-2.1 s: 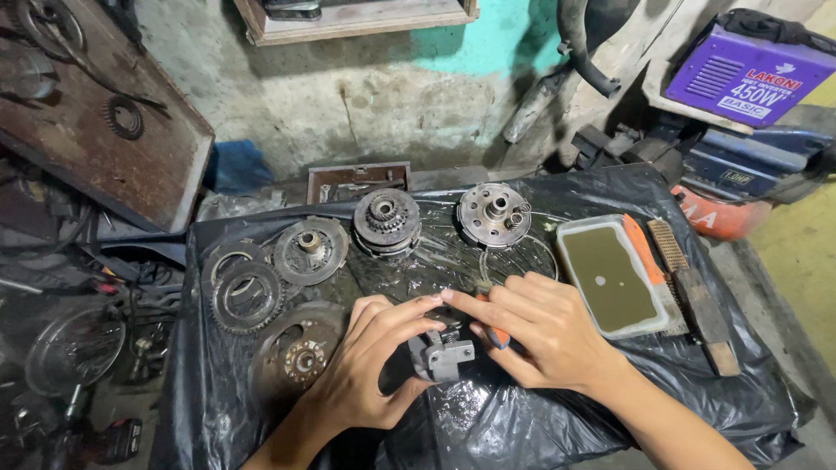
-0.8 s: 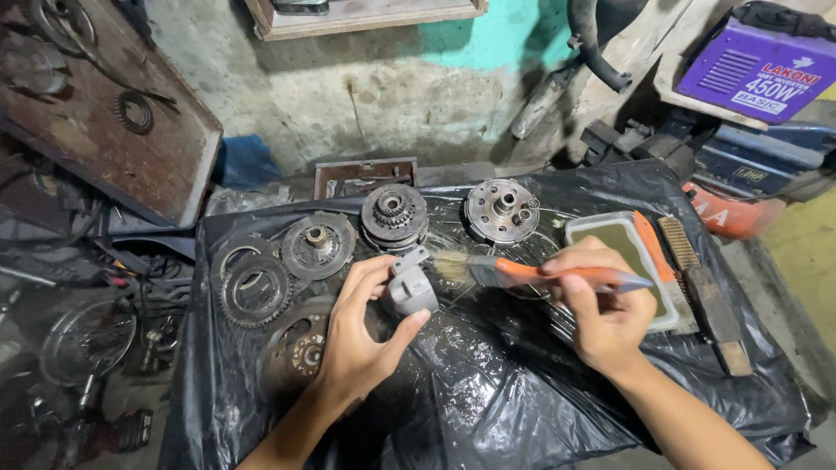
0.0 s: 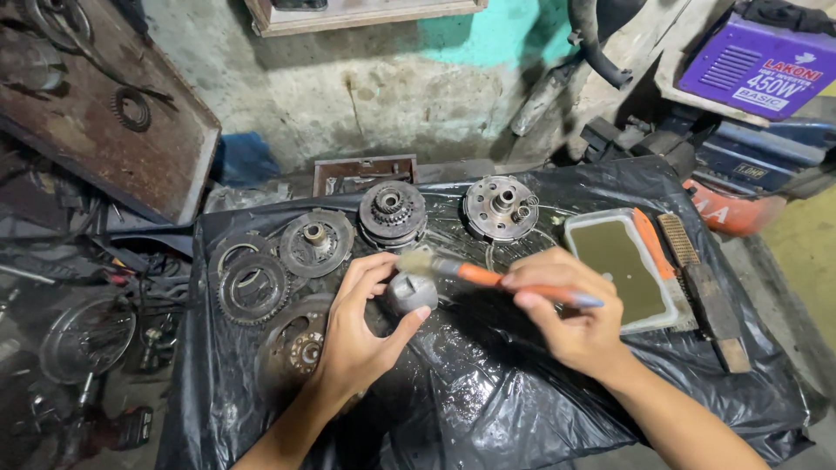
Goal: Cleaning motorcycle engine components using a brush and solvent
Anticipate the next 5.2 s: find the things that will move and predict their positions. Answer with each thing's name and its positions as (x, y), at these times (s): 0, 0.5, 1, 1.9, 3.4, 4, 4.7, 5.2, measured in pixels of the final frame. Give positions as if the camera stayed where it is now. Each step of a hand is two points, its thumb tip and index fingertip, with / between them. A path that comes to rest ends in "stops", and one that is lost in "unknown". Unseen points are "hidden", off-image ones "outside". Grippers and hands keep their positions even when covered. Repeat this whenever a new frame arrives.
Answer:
orange-handled paintbrush: (496, 279) (511, 264) (514, 268) (520, 273) (507, 268) (503, 264) (507, 257) (511, 253)
right hand: (520, 294)/(513, 283) (544, 265)/(528, 262) (547, 255)/(532, 259) (555, 283)/(539, 274) (538, 266)/(522, 268) (532, 255)/(520, 261) (538, 238)/(524, 244) (534, 238)/(524, 247)

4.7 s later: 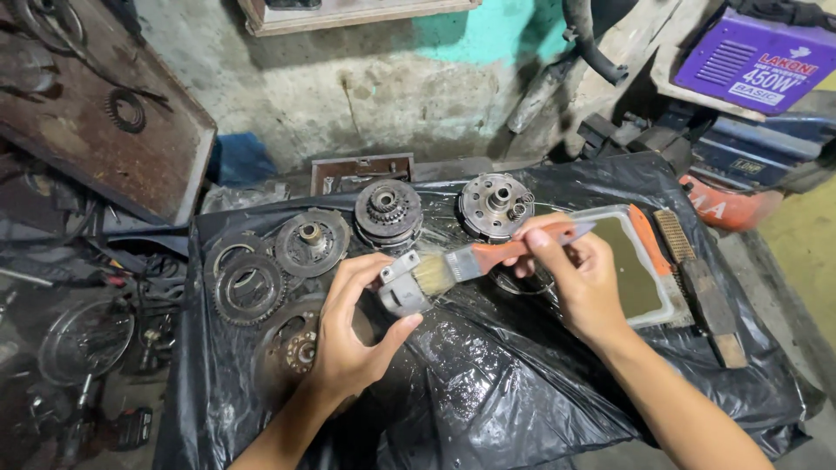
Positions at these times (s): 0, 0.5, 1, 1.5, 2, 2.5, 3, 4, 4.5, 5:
orange-handled paintbrush: (500, 253) (505, 250) (501, 255) (506, 251) (530, 262) (512, 262) (498, 270) (468, 315) (493, 282) (514, 249)
right hand: (531, 234)/(517, 240) (528, 234)/(517, 244) (529, 233)/(519, 242) (538, 225)/(525, 238) (582, 252)/(563, 251) (542, 268)/(534, 263) (523, 283)/(517, 274) (490, 337)/(479, 323) (525, 288)/(512, 284) (544, 242)/(535, 244)

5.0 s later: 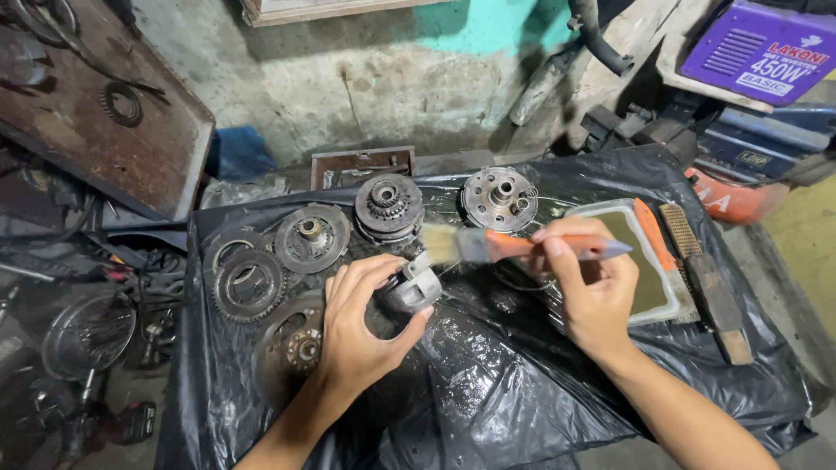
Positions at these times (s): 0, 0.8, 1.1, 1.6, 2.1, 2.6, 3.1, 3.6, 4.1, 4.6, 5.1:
small gray metal engine part: (411, 285) (414, 285) (416, 286) (420, 287) (420, 288) (420, 287) (422, 289) (425, 294) (427, 297) (439, 319) (445, 330)
orange-handled paintbrush: (520, 247) (519, 245) (526, 246) (493, 299) (475, 320) (468, 336) (479, 338) (473, 357) (490, 339) (528, 247) (515, 258)
left hand: (426, 307)/(405, 267) (429, 308)/(408, 266) (430, 307)/(409, 266) (420, 302)/(414, 283) (426, 298)/(409, 268) (429, 305)/(409, 274) (433, 311)/(414, 273) (417, 305)/(418, 278) (418, 317)/(419, 281) (446, 342)/(436, 298) (445, 366)/(447, 312)
right hand: (552, 239)/(542, 241) (556, 241)/(542, 240) (559, 243)/(546, 243) (509, 322)/(506, 306) (492, 353)/(480, 333) (479, 382)/(464, 354) (488, 378)/(479, 357) (494, 397)/(470, 382) (517, 376)/(495, 356) (566, 231)/(544, 237) (543, 233)/(528, 247)

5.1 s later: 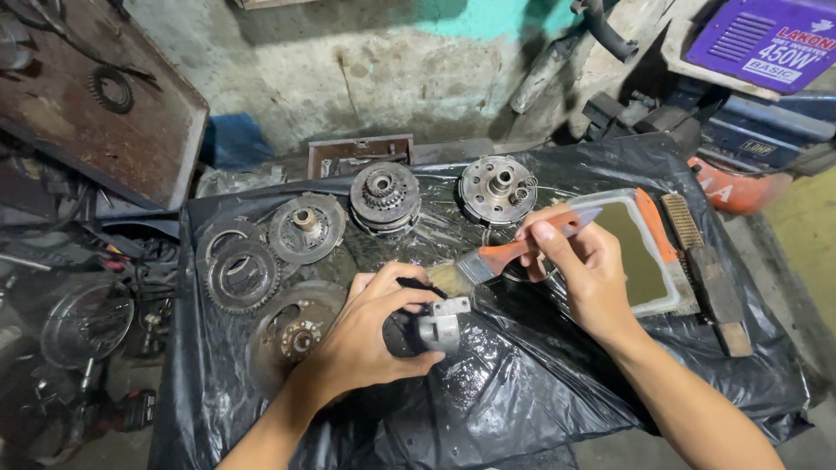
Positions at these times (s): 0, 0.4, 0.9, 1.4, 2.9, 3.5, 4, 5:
small gray metal engine part: (439, 324) (431, 307) (411, 309) (415, 295) (404, 276) (406, 275) (407, 276) (413, 283)
orange-handled paintbrush: (511, 251) (508, 257) (505, 261) (519, 256) (521, 244) (520, 250) (529, 229) (497, 247)
left hand: (439, 361)/(442, 306) (427, 341)/(429, 290) (412, 316)/(405, 302) (408, 305)/(411, 281) (387, 292)/(396, 274) (398, 293)/(397, 277) (397, 292)/(391, 275) (400, 297)/(411, 285)
right hand: (540, 225)/(525, 240) (530, 234)/(518, 251) (522, 242)/(511, 257) (549, 233)/(531, 249) (556, 220)/(537, 234) (554, 227)/(537, 239) (557, 208)/(544, 224) (531, 232)/(516, 235)

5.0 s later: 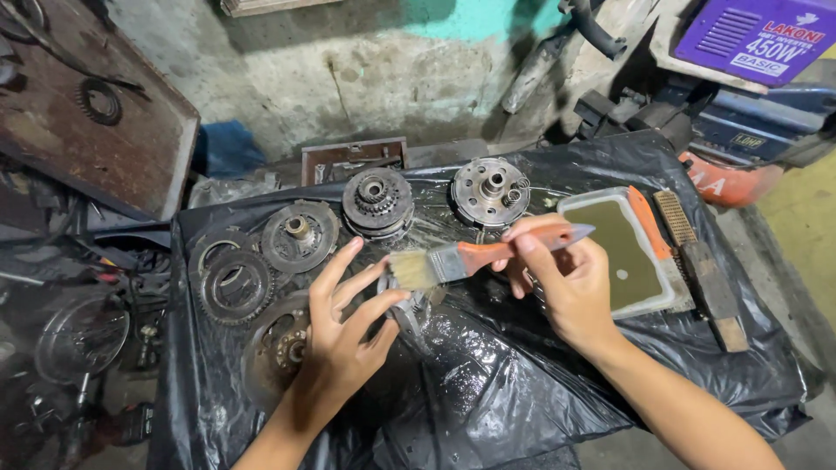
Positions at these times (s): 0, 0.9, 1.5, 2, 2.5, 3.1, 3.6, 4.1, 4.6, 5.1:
small gray metal engine part: (406, 291) (403, 295) (400, 294) (396, 285) (388, 285) (394, 288) (400, 286) stops
orange-handled paintbrush: (490, 253) (500, 251) (503, 235) (508, 231) (506, 238) (498, 240) (513, 226) (489, 247) (504, 236) (503, 234)
left hand: (394, 306)/(404, 294) (389, 308)/(403, 296) (376, 305)/(390, 292) (368, 303)/(382, 287) (363, 302)/(371, 281) (372, 303)/(382, 290) (377, 302)/(393, 294) (383, 303)/(401, 295) (377, 302)/(392, 291) (379, 300)/(391, 287)
right hand: (523, 237)/(509, 240) (539, 232)/(521, 240) (536, 212)/(520, 224) (539, 202)/(524, 219) (546, 208)/(527, 221) (529, 213)/(517, 223) (551, 207)/(532, 216) (520, 234)/(507, 236) (545, 213)/(526, 224) (539, 210)/(522, 222)

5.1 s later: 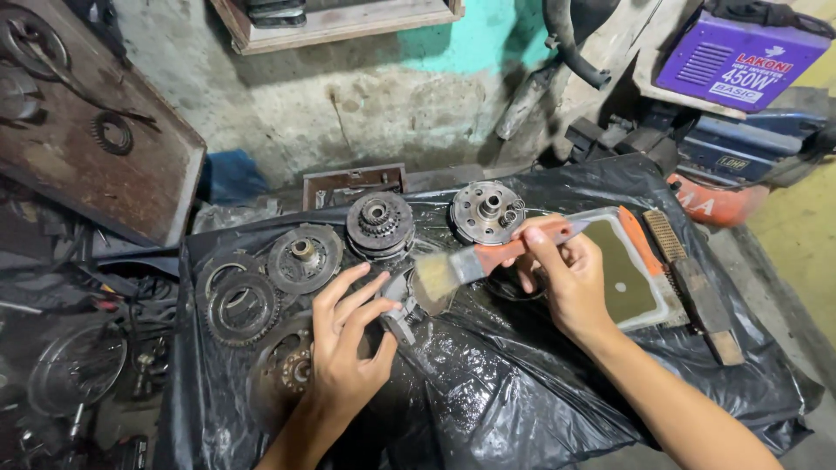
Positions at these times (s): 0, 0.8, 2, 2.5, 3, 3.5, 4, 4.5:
small gray metal engine part: (402, 302) (402, 301) (397, 296) (401, 297) (400, 298) (400, 295) (396, 302) (383, 300)
orange-handled paintbrush: (499, 253) (507, 248) (496, 254) (503, 249) (491, 256) (506, 251) (493, 266) (489, 277)
left hand: (383, 318)/(394, 304) (379, 317)/(390, 303) (375, 316)/(385, 298) (376, 317)/(390, 299) (375, 315)/(389, 299) (381, 314)/(387, 297) (386, 316)/(384, 295) (380, 309)/(373, 286)
right hand: (532, 230)/(517, 241) (539, 229)/(526, 241) (528, 229)/(517, 243) (542, 223)/(525, 234) (519, 233)/(511, 244) (536, 227)/(526, 239) (524, 240)/(511, 251) (516, 275)/(503, 270)

